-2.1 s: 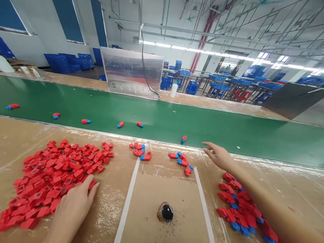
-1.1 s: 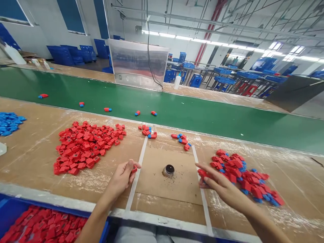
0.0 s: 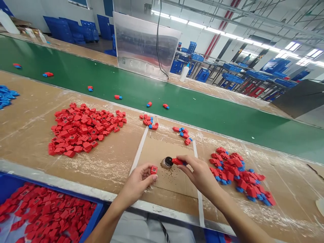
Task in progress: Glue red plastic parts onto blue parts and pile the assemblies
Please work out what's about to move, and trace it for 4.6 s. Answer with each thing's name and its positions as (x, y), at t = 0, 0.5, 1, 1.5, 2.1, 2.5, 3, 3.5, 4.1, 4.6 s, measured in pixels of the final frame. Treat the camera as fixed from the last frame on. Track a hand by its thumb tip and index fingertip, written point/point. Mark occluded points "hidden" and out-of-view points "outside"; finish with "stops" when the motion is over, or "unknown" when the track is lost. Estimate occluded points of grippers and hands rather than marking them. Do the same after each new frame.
red and blue plastic part: (179, 161) (176, 163) (166, 174) (160, 180) (164, 181) hidden hidden hidden hidden hidden
red plastic cap: (154, 170) (154, 173) (157, 178) (156, 181) (158, 183) hidden hidden hidden hidden hidden
red and blue plastic part: (166, 106) (166, 106) (166, 106) (166, 106) (166, 106) (166, 106) (166, 106) (204, 96) (188, 163) (177, 162)
red plastic cap: hidden hidden hidden hidden hidden hidden (113, 135) (115, 142) (153, 168) (157, 174)
left hand: (159, 175)/(159, 171) (159, 179)/(160, 174) (161, 184)/(163, 180) (159, 188)/(161, 188) (158, 194)/(163, 179) (117, 128)/(115, 129) (117, 133)/(115, 135) (118, 141)/(117, 144) (159, 172)/(158, 172) (160, 180)/(162, 175)
right hand: (180, 164)/(176, 160) (177, 165)/(174, 162) (169, 178)/(165, 171) (164, 183)/(158, 181) (168, 182)/(162, 179) (246, 166)/(244, 163) (191, 111)/(191, 110) (196, 124)/(196, 125) (183, 165)/(179, 159) (178, 165)/(173, 162)

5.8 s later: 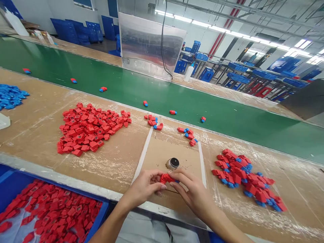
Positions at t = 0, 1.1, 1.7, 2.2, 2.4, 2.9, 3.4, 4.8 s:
red and blue plastic part: (145, 103) (145, 103) (145, 103) (145, 103) (164, 107) (189, 131) (185, 163) (172, 183)
red plastic cap: hidden hidden (121, 135) (133, 144) (138, 149) (155, 163) (166, 176) (166, 182)
left hand: (167, 186)/(171, 181) (129, 122)/(125, 121) (125, 135)/(120, 134) unknown
right hand: (173, 181)/(168, 179) (257, 169)/(254, 165) (193, 113)/(193, 111) (177, 115)/(175, 111) (163, 107)/(164, 104) (188, 132)/(182, 127) (186, 165)/(180, 160) (176, 186)/(170, 185)

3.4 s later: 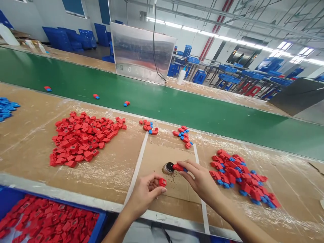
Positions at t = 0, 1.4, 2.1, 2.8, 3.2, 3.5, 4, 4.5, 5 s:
red and blue plastic part: (180, 168) (168, 189) hidden hidden hidden hidden hidden hidden hidden
red and blue plastic part: (189, 145) (189, 145) (189, 145) (188, 146) (191, 151) (191, 154) (181, 167) (178, 167) (174, 185)
red plastic cap: hidden hidden hidden hidden (117, 150) (128, 158) (149, 173) (163, 184) (166, 188)
left hand: (166, 188)/(165, 186) (165, 194)/(170, 191) (113, 136)/(108, 135) (114, 143)/(109, 143) (118, 151)/(120, 149) (127, 164)/(130, 162) (152, 175)/(151, 173) (168, 189)/(167, 181) (170, 195)/(172, 189)
right hand: (181, 169)/(176, 165) (172, 192)/(166, 191) (237, 167)/(237, 163) (191, 145)/(187, 145) (192, 152)/(194, 152) (192, 155)/(189, 153) (182, 169)/(179, 164) (180, 170)/(176, 165) (174, 188)/(170, 183)

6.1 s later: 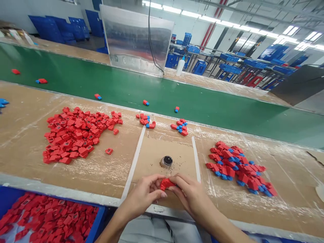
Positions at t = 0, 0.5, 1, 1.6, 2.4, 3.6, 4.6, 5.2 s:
red plastic cap: (109, 151) (111, 147) (115, 155) (135, 160) (159, 177) (159, 181) hidden hidden
red and blue plastic part: (177, 109) (177, 109) (186, 112) (193, 155) (175, 162) (164, 180) hidden hidden
red and blue plastic part: (146, 103) (146, 103) (146, 103) (146, 103) (146, 103) (146, 103) (146, 103) (188, 106)
red plastic cap: (116, 132) (116, 132) (116, 132) (116, 132) (116, 132) (116, 132) (114, 127) (119, 149)
left hand: (163, 191)/(166, 179) (113, 146)/(111, 150) (117, 156)/(117, 153) (142, 159)/(143, 165) (165, 185)/(164, 180) (162, 189)/(166, 189) (116, 127)/(114, 127) (120, 148)/(123, 145)
right hand: (175, 182)/(171, 181) (213, 129)/(213, 125) (184, 114)/(185, 112) (194, 156)/(189, 149) (176, 164)/(172, 161) (169, 183)/(163, 184) (242, 151)/(240, 147) (187, 113)/(187, 111)

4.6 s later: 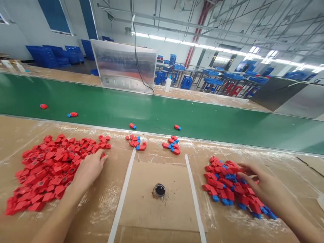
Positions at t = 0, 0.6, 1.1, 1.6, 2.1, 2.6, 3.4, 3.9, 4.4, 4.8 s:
red and blue plastic part: (177, 127) (181, 129) (181, 173) (171, 194) (169, 195) (162, 219) (156, 229) hidden hidden hidden
red plastic cap: (103, 155) (107, 181) (113, 191) (119, 204) (150, 219) (154, 222) (150, 228) hidden hidden hidden
red and blue plastic part: (133, 126) (133, 126) (133, 126) (133, 126) (133, 126) (133, 126) (133, 126) (133, 126) (133, 126) (178, 132)
left hand: (105, 155)/(104, 154) (109, 182)/(112, 177) (115, 200)/(122, 189) (122, 206)/(128, 197) (155, 226)/(157, 216) (158, 231)/(163, 218) (154, 235)/(158, 238) (129, 193)/(130, 177) (102, 153)/(98, 156) (108, 170)/(109, 164)
right hand: (240, 172)/(237, 167) (180, 130)/(180, 127) (182, 173)/(177, 166) (174, 197)/(168, 191) (172, 196)/(166, 191) (167, 222)/(158, 213) (162, 231)/(155, 233) (203, 194)/(199, 186) (205, 144)/(203, 141) (176, 134)/(177, 132)

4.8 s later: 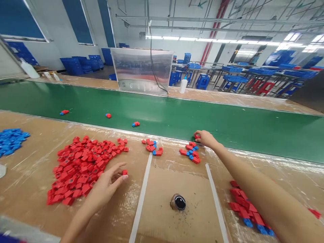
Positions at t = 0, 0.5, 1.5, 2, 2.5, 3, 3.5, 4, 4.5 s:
red and blue plastic part: (196, 136) (203, 226) (187, 234) outside outside hidden hidden hidden hidden
red plastic cap: (125, 173) (161, 218) (174, 232) (173, 234) (173, 238) hidden hidden hidden hidden
red and blue plastic part: (136, 124) (136, 124) (136, 124) (136, 124) (136, 124) (136, 124) (166, 129) (182, 149) (217, 208)
red plastic cap: hidden hidden hidden hidden hidden hidden hidden (126, 202) (149, 212)
left hand: (127, 174)/(127, 166) (165, 228)/(164, 215) outside/(177, 233) outside/(181, 234) outside/(178, 232) (122, 152)/(117, 151) (118, 170)/(121, 170) (132, 202)/(131, 199) (157, 213)/(158, 210)
right hand: (194, 138)/(195, 136) (204, 176)/(198, 168) (193, 224)/(187, 216) (185, 241)/(177, 236) (186, 242)/(178, 239) (273, 188)/(270, 180) (165, 130)/(166, 128) (183, 148)/(183, 147) (212, 194)/(205, 192)

